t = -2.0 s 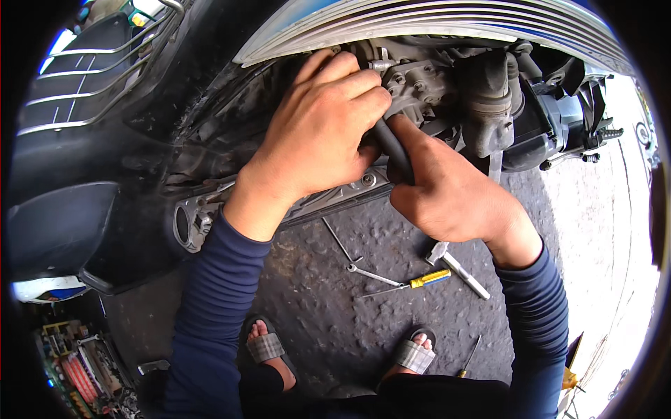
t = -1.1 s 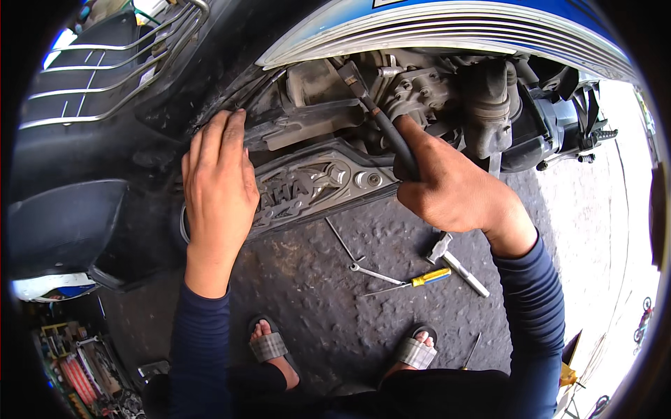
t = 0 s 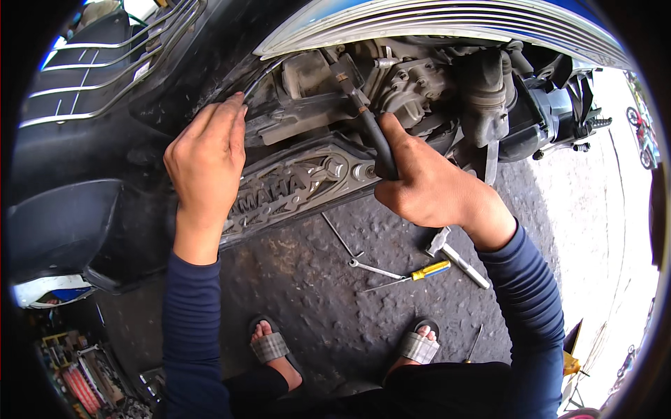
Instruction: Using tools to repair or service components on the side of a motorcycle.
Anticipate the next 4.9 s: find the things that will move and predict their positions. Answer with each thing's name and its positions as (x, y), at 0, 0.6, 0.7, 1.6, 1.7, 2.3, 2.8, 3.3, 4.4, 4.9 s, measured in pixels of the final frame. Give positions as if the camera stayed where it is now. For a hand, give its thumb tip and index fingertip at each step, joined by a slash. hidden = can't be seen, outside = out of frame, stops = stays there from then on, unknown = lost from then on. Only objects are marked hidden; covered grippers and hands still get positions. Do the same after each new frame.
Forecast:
pliers with dark grey handles: (374, 131) (375, 131) (374, 130) (381, 149) (378, 147) (378, 140) (388, 141) (256, 254) (386, 144) (390, 142)
left hand: (244, 110)/(243, 96) (254, 105)/(265, 77) (253, 106)/(264, 78) (360, 125)/(392, 95) (355, 132)/(373, 112) (358, 131)/(370, 112) (363, 137)/(370, 116) (245, 244)/(244, 230) (368, 119)/(380, 114) (359, 128)/(388, 109)
right hand: (389, 183)/(379, 139) (377, 173)/(384, 142) (371, 170)/(380, 143) (375, 181)/(371, 154) (374, 178)/(370, 150) (381, 177)/(379, 150) (380, 184)/(376, 162) (259, 276)/(265, 249) (373, 170)/(382, 144) (379, 166)/(388, 133)

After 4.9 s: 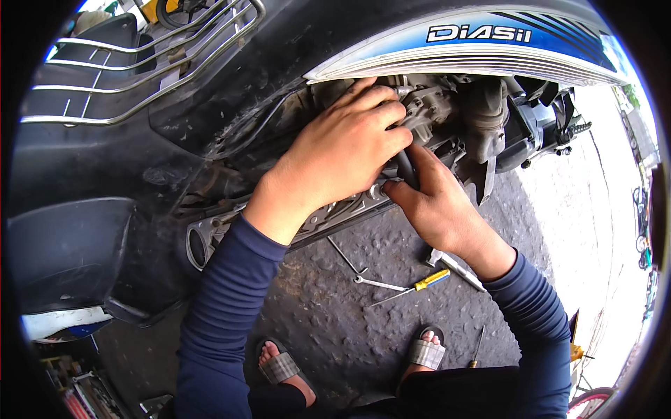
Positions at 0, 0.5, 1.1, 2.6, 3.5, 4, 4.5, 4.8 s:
pliers with dark grey handles: (403, 162) (396, 164) (400, 164) (397, 174) (380, 151) (381, 145) (381, 146) (389, 143)
left hand: (375, 150)/(402, 132) (381, 145)/(398, 134) (390, 149)/(404, 136) (375, 152)/(380, 146) (214, 172)/(220, 154) (233, 163)/(248, 144) (247, 123)/(270, 110) (234, 130)/(259, 104)
right hand: (394, 184)/(398, 153) (387, 187)/(400, 144) (402, 192)/(409, 148) (405, 211)/(396, 152) (393, 199)/(393, 166) (401, 194)/(400, 163) (405, 192)/(403, 164) (414, 189)/(412, 157)

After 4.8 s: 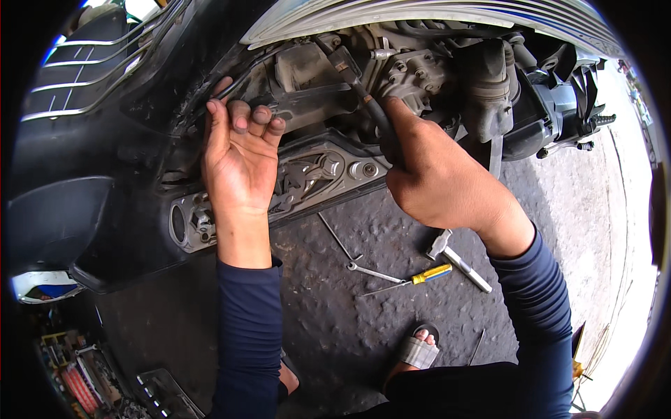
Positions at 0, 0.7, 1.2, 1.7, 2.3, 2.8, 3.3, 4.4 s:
pliers with dark grey handles: (379, 116) (422, 238) (397, 296) stops
left hand: (203, 105)/(231, 78) (299, 140)/(279, 99) (315, 100)/(285, 60) (316, 87)/(307, 57) (339, 82)/(335, 64) (242, 124)/(242, 106) (196, 134)/(199, 128) (278, 101)/(270, 92)
right hand: (399, 168)/(397, 130) (446, 278)/(412, 245) (402, 321)/(401, 302) (398, 252)/(388, 200) (350, 61)/(354, 23) (350, 28)/outside (337, 26)/(362, 7) (345, 32)/(360, 17)

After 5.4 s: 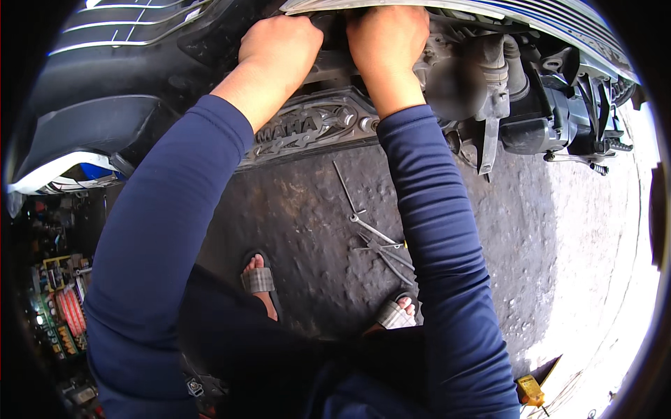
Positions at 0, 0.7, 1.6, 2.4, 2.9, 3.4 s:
left hand: (290, 47)/(288, 48) (295, 55)/(291, 54) (354, 219)/(352, 214) (337, 60)/(356, 24) (362, 59)/(370, 28) (414, 32)/(397, 20)
right hand: (363, 3)/outside (349, 7)/outside (350, 7)/outside (371, 128)/(385, 124) (401, 276)/(404, 257) (368, 165)/(375, 159)

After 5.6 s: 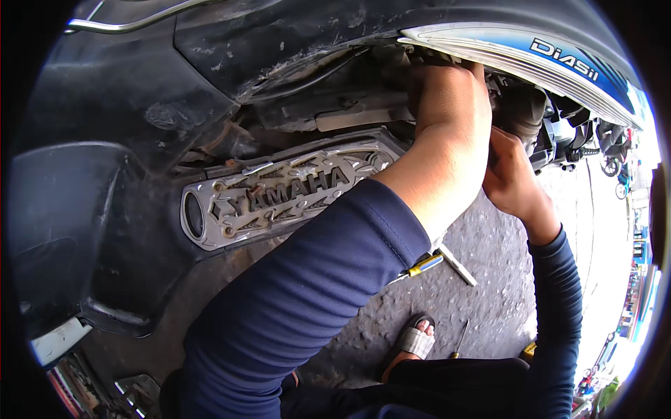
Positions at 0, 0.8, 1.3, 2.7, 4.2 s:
left hand: (442, 116)/(442, 89) (442, 112)/(449, 81) (444, 113)/(447, 81) (409, 67)/(399, 50) (388, 40)/(377, 41)
right hand: (473, 153)/(473, 137) (450, 170)/(445, 144) (473, 170)/(467, 150) (465, 158)/(477, 162) (444, 173)/(456, 169)

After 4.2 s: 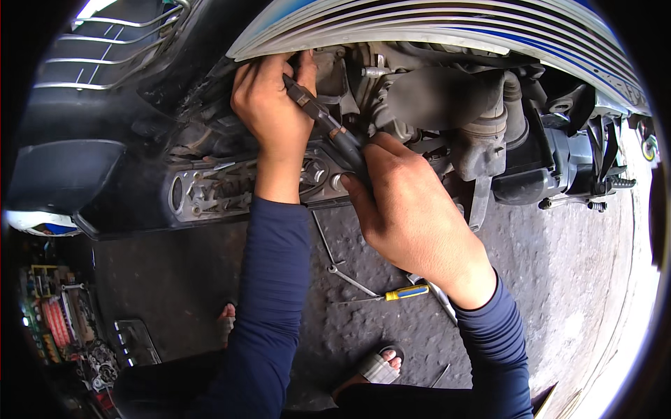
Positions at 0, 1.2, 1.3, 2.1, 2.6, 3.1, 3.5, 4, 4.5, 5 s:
pliers with dark grey handles: (344, 141) (362, 125) (367, 126) (368, 127) (366, 128) (365, 129) (365, 129) (370, 129) (377, 124) (378, 127)
left hand: (312, 51)/(296, 54) (309, 54)/(299, 54) (309, 54)/(298, 61) (305, 58)/(295, 63) (307, 57)/(300, 64) (306, 59)/(296, 68) (303, 58)/(295, 66) (312, 56)/(301, 59) (254, 108)/(243, 86) (229, 138)/(227, 118)
right hand: (355, 185)/(373, 183) (365, 164)/(386, 171) (367, 165)/(388, 171) (373, 167)/(389, 167) unknown

